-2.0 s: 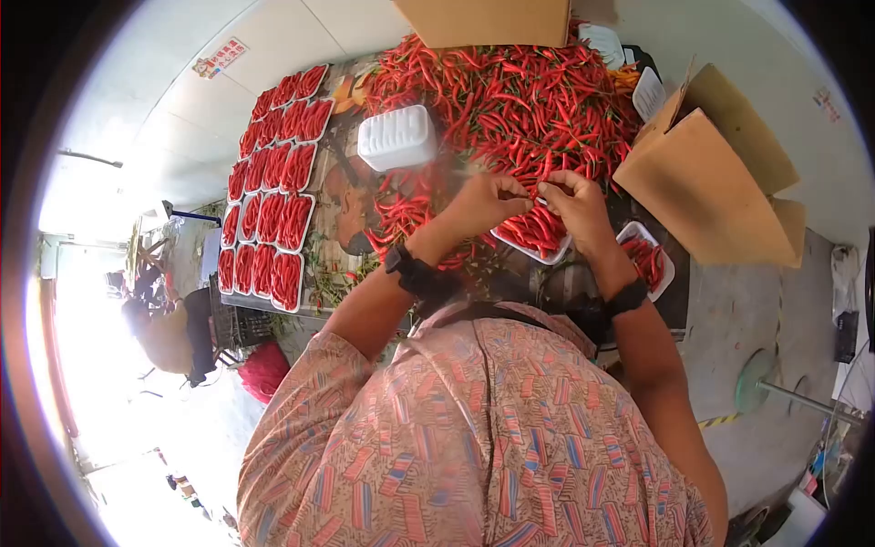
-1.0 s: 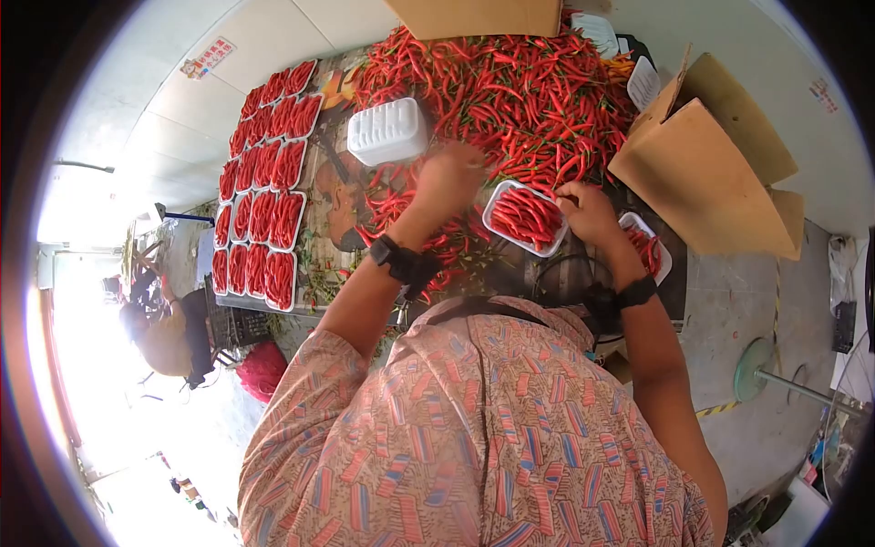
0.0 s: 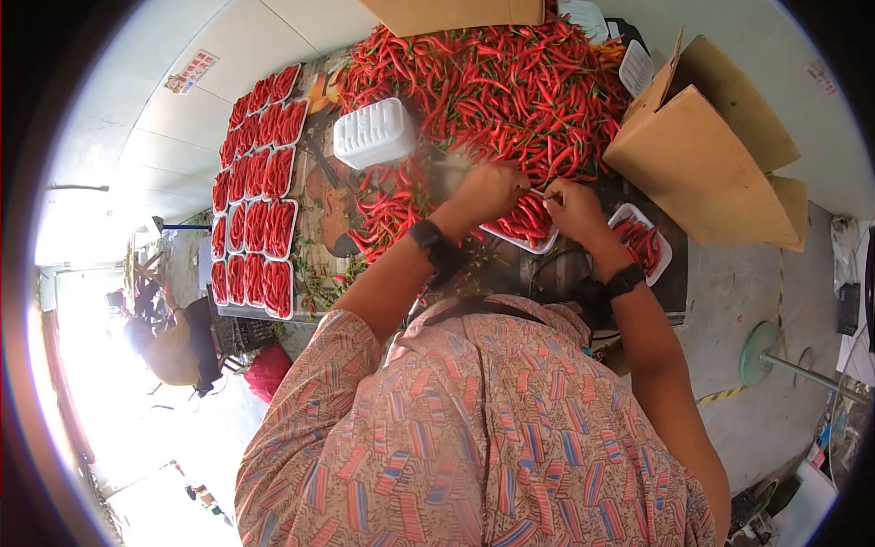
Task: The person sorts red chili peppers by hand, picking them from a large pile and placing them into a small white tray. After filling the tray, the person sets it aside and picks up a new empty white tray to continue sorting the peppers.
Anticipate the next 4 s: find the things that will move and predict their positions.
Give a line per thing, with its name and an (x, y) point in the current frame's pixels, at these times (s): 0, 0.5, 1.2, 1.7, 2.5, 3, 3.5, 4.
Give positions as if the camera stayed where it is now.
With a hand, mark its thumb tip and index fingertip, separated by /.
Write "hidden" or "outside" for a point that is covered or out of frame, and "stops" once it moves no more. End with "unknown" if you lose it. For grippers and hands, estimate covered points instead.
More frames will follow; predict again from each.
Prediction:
red chili pepper: hidden hidden hidden hidden (484, 204) (492, 197) (513, 203) (516, 205)
left hand: (518, 189)/(519, 190) (474, 173)/(481, 169) (442, 217)/(443, 210) (458, 204)/(458, 196) (475, 210)/(479, 199) (472, 189)/(478, 181) (492, 213)/(493, 207) (501, 206)/(499, 200)
right hand: (547, 202)/(549, 195) (549, 199)/(552, 197) (551, 197)/(553, 191) (501, 199)/(502, 191) (493, 205)/(491, 209) (506, 214)/(503, 214) (529, 213)/(528, 208) (530, 214)/(531, 205)

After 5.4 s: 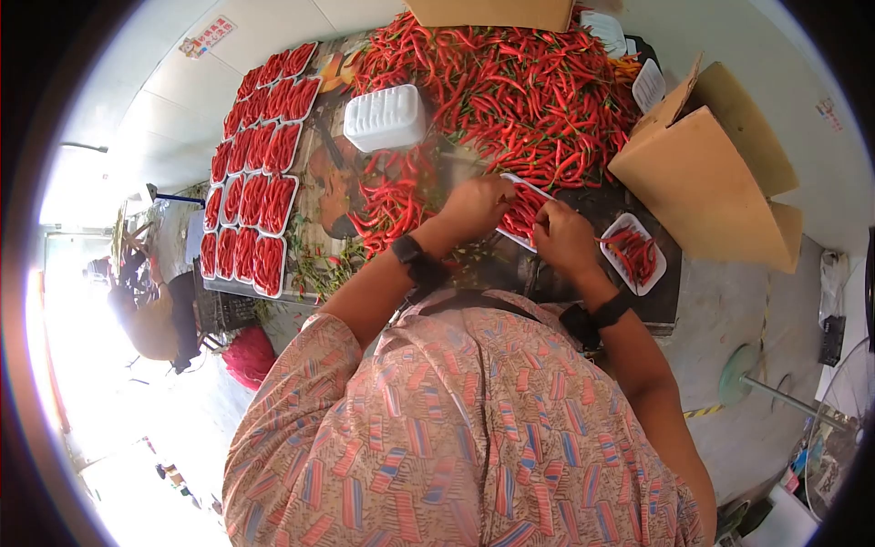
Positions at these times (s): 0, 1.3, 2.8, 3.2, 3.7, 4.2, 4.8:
left hand: (507, 202)/(506, 199) (426, 182)/(429, 167) (456, 167)/(461, 160) (503, 199)/(502, 192) (503, 198)/(507, 194) (508, 201)/(509, 198) (511, 201)/(511, 197)
right hand: (541, 224)/(544, 219) (542, 214)/(548, 211) (507, 212)/(500, 204) (520, 206)/(516, 189) (546, 198)/(545, 185) (534, 212)/(535, 195) (532, 211)/(529, 195)

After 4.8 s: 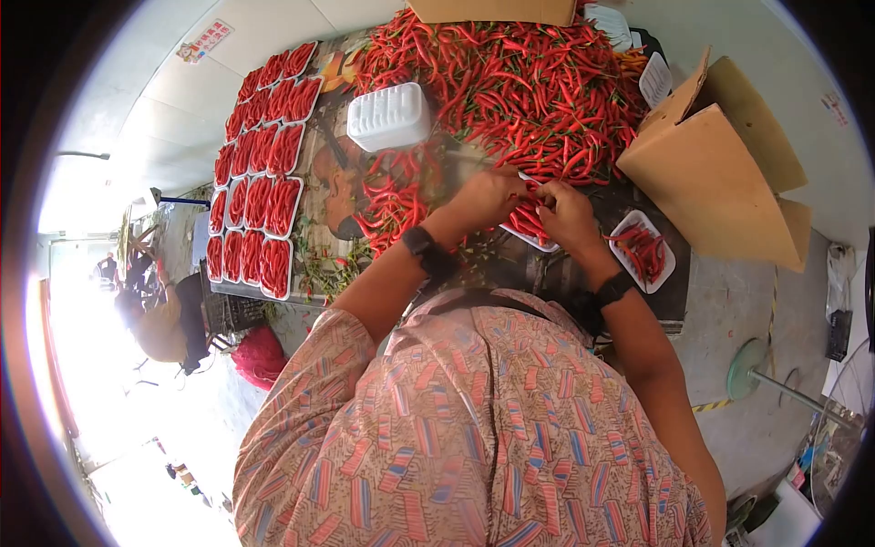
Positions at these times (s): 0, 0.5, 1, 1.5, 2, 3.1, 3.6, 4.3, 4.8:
red chili pepper: hidden hidden hidden hidden (521, 187) (522, 207) (530, 211) hidden hidden
left hand: (519, 199)/(518, 196) (515, 214)/(516, 200) (450, 168)/(449, 155) (417, 164)/(413, 153) (518, 197)/(522, 187) (504, 205)/(506, 198) (518, 209)/(520, 203) (505, 204)/(506, 198) (454, 223)/(457, 212)
right hand: (540, 210)/(537, 194) (540, 208)/(541, 195) (551, 199)/(554, 190) (556, 195)/(558, 187) (527, 203)/(526, 192) (542, 225)/(544, 218) (542, 222)/(545, 214) (542, 222)/(544, 216) (544, 206)/(545, 200)

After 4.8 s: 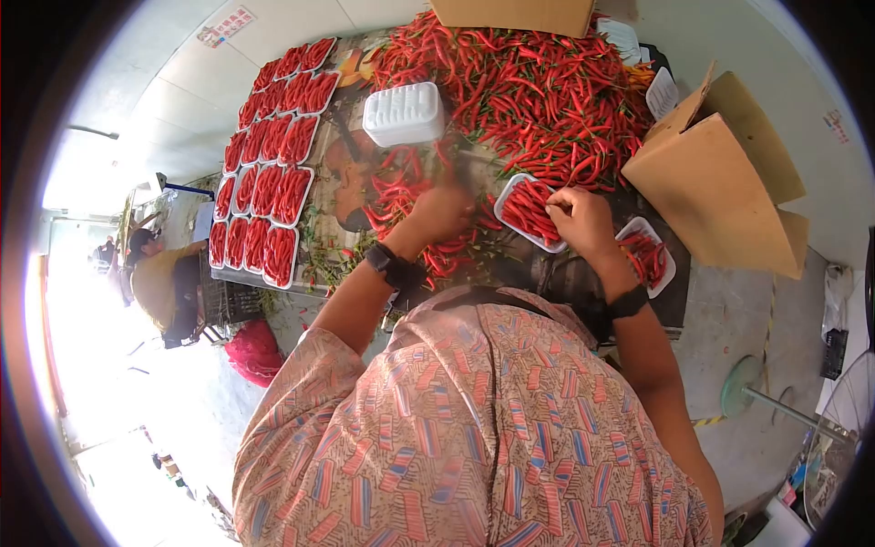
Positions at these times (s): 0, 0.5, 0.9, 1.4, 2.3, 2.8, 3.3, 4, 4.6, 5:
red chili pepper: hidden (529, 187) (527, 189) (538, 204) (536, 197) (532, 204) (536, 209) hidden hidden hidden
left hand: (462, 220)/(466, 209) (519, 194)/(521, 188) (525, 192)/(523, 184) (531, 205)/(534, 194) (528, 190)/(529, 184) (518, 204)/(523, 200) (511, 207)/(511, 205) (493, 203)/(493, 192) (486, 226)/(493, 220) (497, 190)/(501, 184)
right hand: (553, 206)/(554, 200) (541, 191)/(539, 182) (534, 191)/(533, 184) (551, 202)/(547, 199) (546, 207)/(545, 207) (538, 214)/(538, 214) (548, 210)/(550, 208) (553, 210)/(555, 204) (553, 206)/(554, 204) (531, 195)/(529, 188)

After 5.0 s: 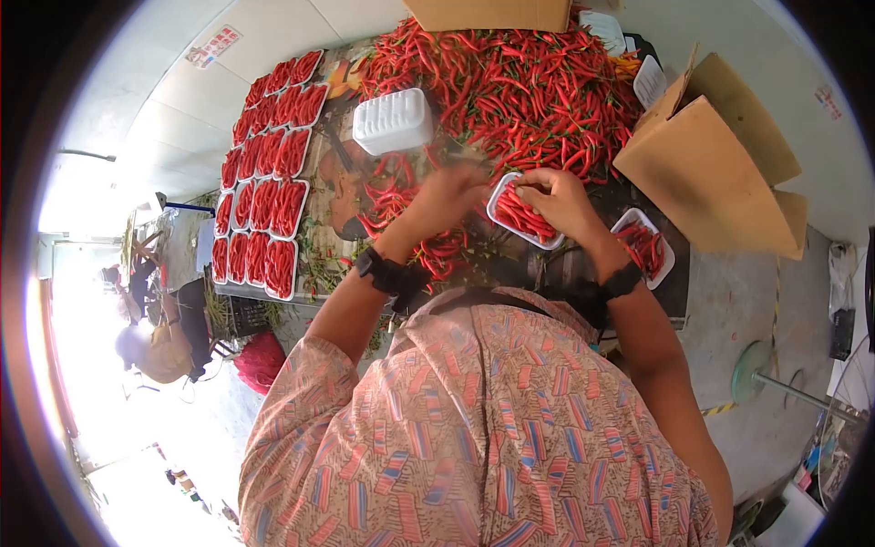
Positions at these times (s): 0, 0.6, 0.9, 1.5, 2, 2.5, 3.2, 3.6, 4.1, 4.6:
red chili pepper: hidden (524, 177) (527, 177) (520, 198) (515, 213) (524, 219) (512, 212) hidden hidden hidden
left hand: (486, 191)/(490, 184) (514, 183)/(515, 178) (516, 182)/(516, 177) (475, 165)/(473, 159) (502, 209)/(504, 205) (518, 224)/(522, 221) (500, 212)/(498, 210) (497, 216)/(494, 216) (457, 211)/(461, 205) (441, 222)/(451, 214)
right hand: (521, 193)/(519, 186) (534, 170)/(528, 169) (532, 164)/(527, 163) (554, 185)/(554, 180) (530, 236)/(535, 228) (531, 236)/(527, 206) (517, 225)/(518, 204) (515, 224)/(513, 210) (570, 172)/(578, 171) (567, 181)/(574, 182)

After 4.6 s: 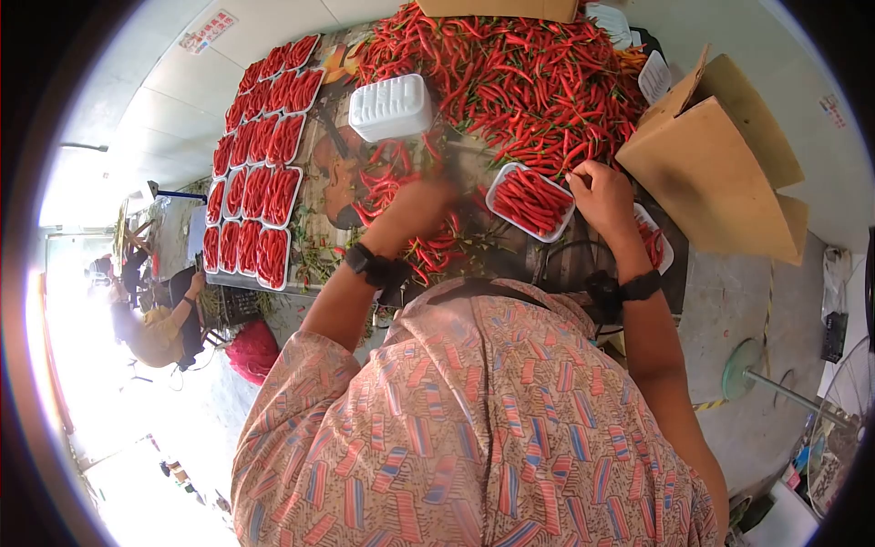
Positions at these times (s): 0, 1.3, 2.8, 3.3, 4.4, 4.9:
left hand: (439, 211)/(449, 204) (479, 170)/(478, 164) (507, 206)/(502, 201) (492, 195)/(489, 193) (462, 192)/(464, 179) (519, 174)/(522, 166)
right hand: (570, 174)/(577, 175) (520, 199)/(520, 189) (534, 210)/(536, 201) (536, 209)/(536, 203) (535, 190)/(535, 184) (534, 167)/(530, 162)

